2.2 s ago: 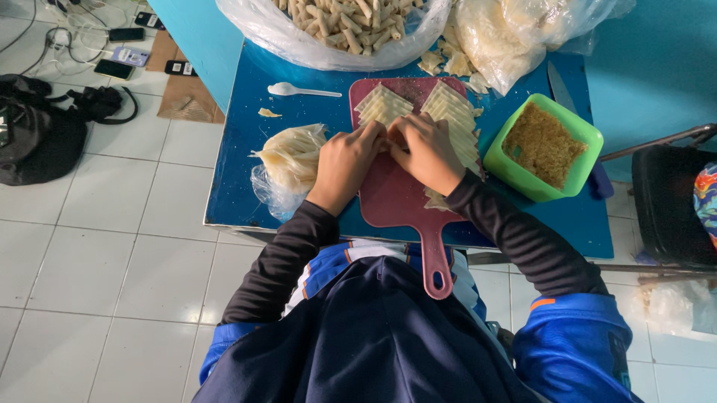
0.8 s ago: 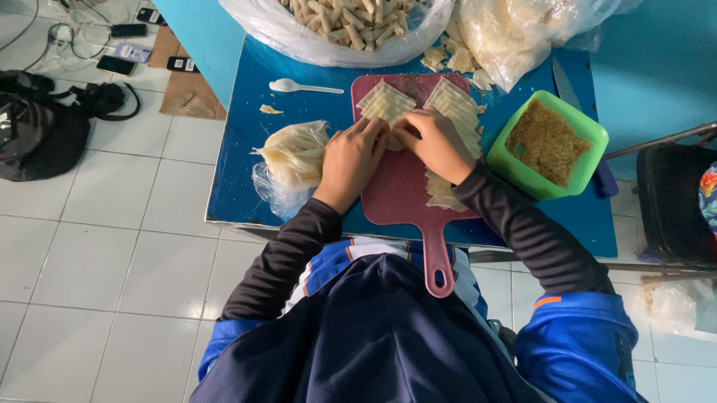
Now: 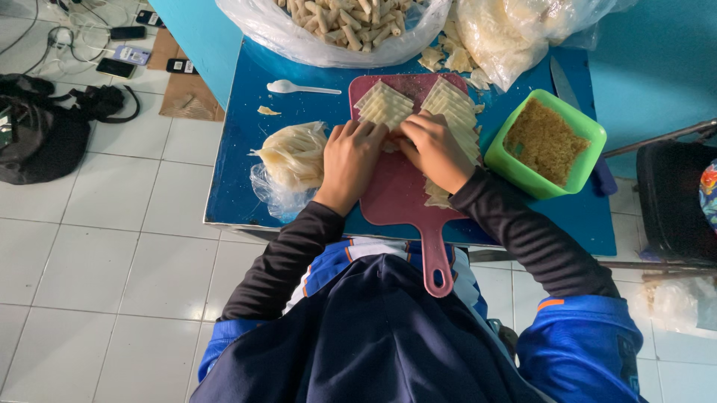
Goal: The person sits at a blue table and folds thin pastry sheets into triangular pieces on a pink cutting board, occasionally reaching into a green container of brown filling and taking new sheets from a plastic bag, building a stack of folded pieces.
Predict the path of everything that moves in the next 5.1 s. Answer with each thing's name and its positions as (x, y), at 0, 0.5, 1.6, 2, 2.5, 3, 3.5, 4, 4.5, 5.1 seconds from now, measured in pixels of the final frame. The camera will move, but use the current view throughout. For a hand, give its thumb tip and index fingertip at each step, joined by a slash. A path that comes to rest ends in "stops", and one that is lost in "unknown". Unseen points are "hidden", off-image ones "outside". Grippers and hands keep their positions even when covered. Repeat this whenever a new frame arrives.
thin pastry sheet: (390, 140) (390, 137) (389, 136) (387, 130) (387, 127) (388, 120) (419, 141) hidden hidden hidden
left hand: (380, 141)/(382, 134) (381, 143)/(384, 133) (382, 138)/(380, 133) (378, 132)/(379, 126) (370, 142)/(376, 121) (373, 151)/(378, 140) (375, 150)/(379, 142) (374, 152)/(378, 140) (373, 152)/(380, 137) (366, 143)/(357, 140)
right hand: (400, 146)/(398, 137) (393, 138)/(399, 131) (396, 141)/(396, 132) (396, 129)/(397, 119) (403, 139)/(393, 124) (390, 131)/(386, 115) (428, 142)/(426, 138) (519, 112)/(521, 116) (506, 146)/(508, 139) (491, 109)/(493, 108)

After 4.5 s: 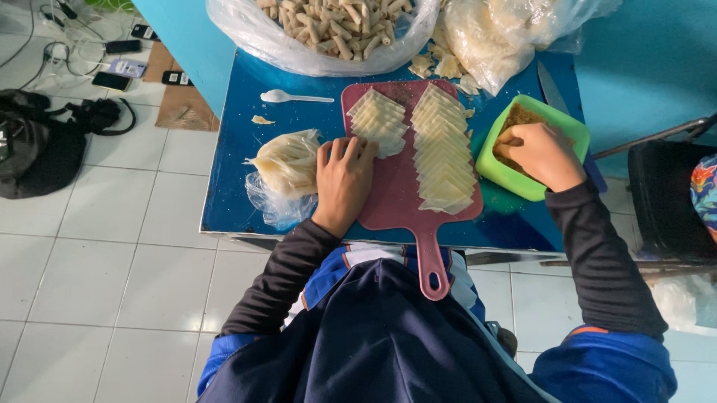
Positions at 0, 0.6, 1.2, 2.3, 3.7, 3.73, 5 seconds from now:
left hand: (367, 158)/(373, 143) (361, 149)/(351, 147) (376, 149)/(353, 142) (366, 148)/(359, 136) (377, 147)/(376, 135) (377, 147)/(375, 135) (375, 143)/(367, 138)
right hand: (498, 149)/(500, 142) (482, 113)/(483, 113) (382, 147)/(379, 137) (378, 140)/(383, 135) (387, 138)/(388, 129) stops

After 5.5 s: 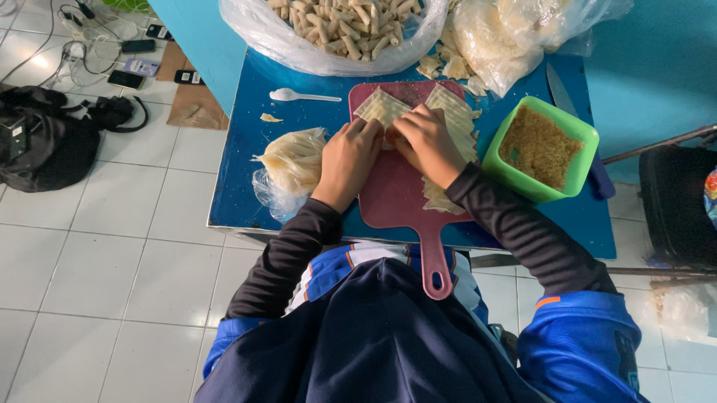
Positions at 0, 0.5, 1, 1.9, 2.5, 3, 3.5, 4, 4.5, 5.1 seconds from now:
thin pastry sheet: (387, 140) (388, 138) (385, 137) (387, 136) (387, 131) (385, 123) (415, 120) hidden hidden hidden
left hand: (380, 136)/(378, 135) (380, 145)/(379, 138) (378, 136)/(375, 131) (377, 140)/(378, 130) (376, 139)/(380, 117) (367, 138)/(372, 111) (373, 143)/(376, 134) (370, 143)/(375, 125) (378, 152)/(384, 139) (363, 145)/(359, 131)
right hand: (398, 143)/(395, 133) (397, 144)/(393, 133) (392, 144)/(389, 135) (395, 139)/(395, 129) (398, 134)/(393, 124) (392, 127)/(394, 121) (412, 125)/(413, 124) (501, 83)/(509, 92) (515, 165)/(509, 157) (526, 131)/(528, 128)

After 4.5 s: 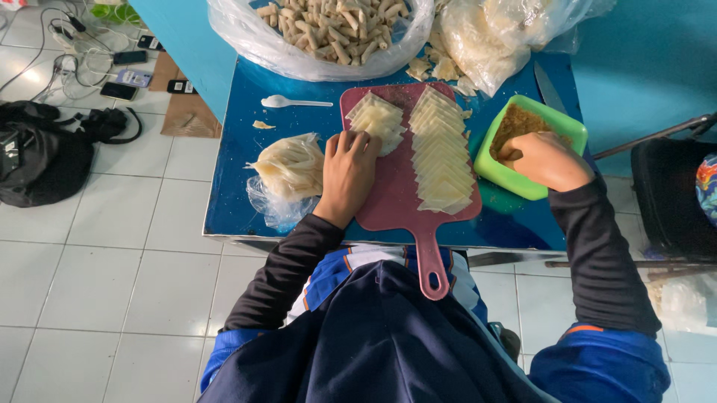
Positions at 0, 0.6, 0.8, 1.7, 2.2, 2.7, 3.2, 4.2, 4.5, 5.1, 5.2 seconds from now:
left hand: (372, 154)/(377, 141) (357, 148)/(352, 134) (355, 148)/(350, 135) (371, 142)/(352, 130) (360, 139)/(351, 137) (367, 140)/(360, 133) (370, 138)/(366, 124) (377, 142)/(376, 129) (376, 141)/(374, 123) (370, 147)/(370, 142) (370, 147)/(370, 141)
right hand: (508, 162)/(502, 155) (517, 129)/(519, 126) (461, 116)/(465, 115) (381, 134)/(381, 127) (382, 135)/(385, 128) (381, 146)/(380, 134) (382, 134)/(389, 129) (396, 135)/(403, 128) (388, 133)/(390, 128) (391, 151)/(386, 137) (388, 156)/(386, 138)

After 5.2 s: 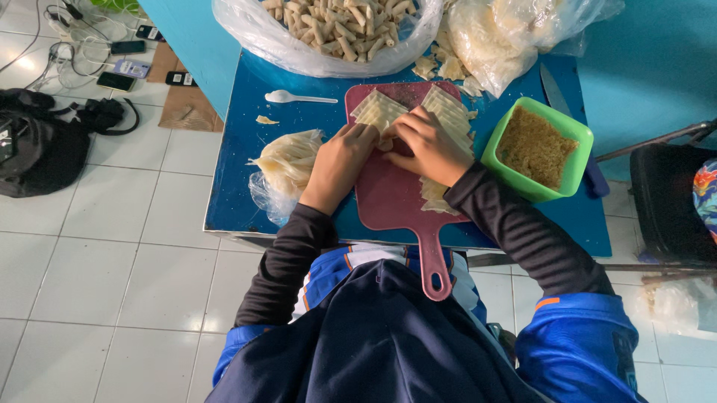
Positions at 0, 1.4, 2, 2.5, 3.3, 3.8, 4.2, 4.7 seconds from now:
thin pastry sheet: (384, 139) (383, 129) (383, 126) (381, 117) (414, 142) hidden hidden hidden
left hand: (373, 145)/(372, 139) (370, 136)/(373, 129) (370, 135)/(371, 128) (366, 128)/(370, 101) (373, 143)/(380, 131) (375, 147)/(381, 134) (359, 138)/(362, 119) (365, 141)/(369, 130)
right hand: (390, 155)/(389, 137) (391, 135)/(388, 126) (389, 130)/(387, 120) (394, 127)/(386, 118) (417, 134)/(417, 126) (511, 119)/(513, 123) (507, 156)/(505, 146) (525, 149)/(527, 145)

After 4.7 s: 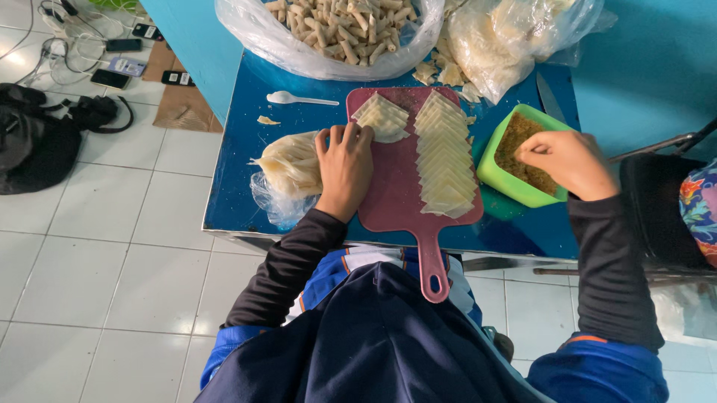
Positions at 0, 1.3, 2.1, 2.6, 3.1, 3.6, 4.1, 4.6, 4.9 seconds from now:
left hand: (363, 144)/(368, 133) (371, 134)/(352, 122) (371, 136)/(356, 126) (371, 130)/(368, 117) (373, 129)/(370, 121) (376, 135)/(376, 130) (373, 134)/(373, 122) (368, 137)/(371, 122) (368, 139)/(371, 135)
right hand: (520, 155)/(522, 151) (379, 124)/(381, 117) (380, 133)/(383, 122) (383, 124)/(383, 118) (393, 123)/(391, 117) (402, 131)/(407, 125) (386, 130)/(386, 120) (390, 133)/(381, 128) (395, 138)/(383, 130)

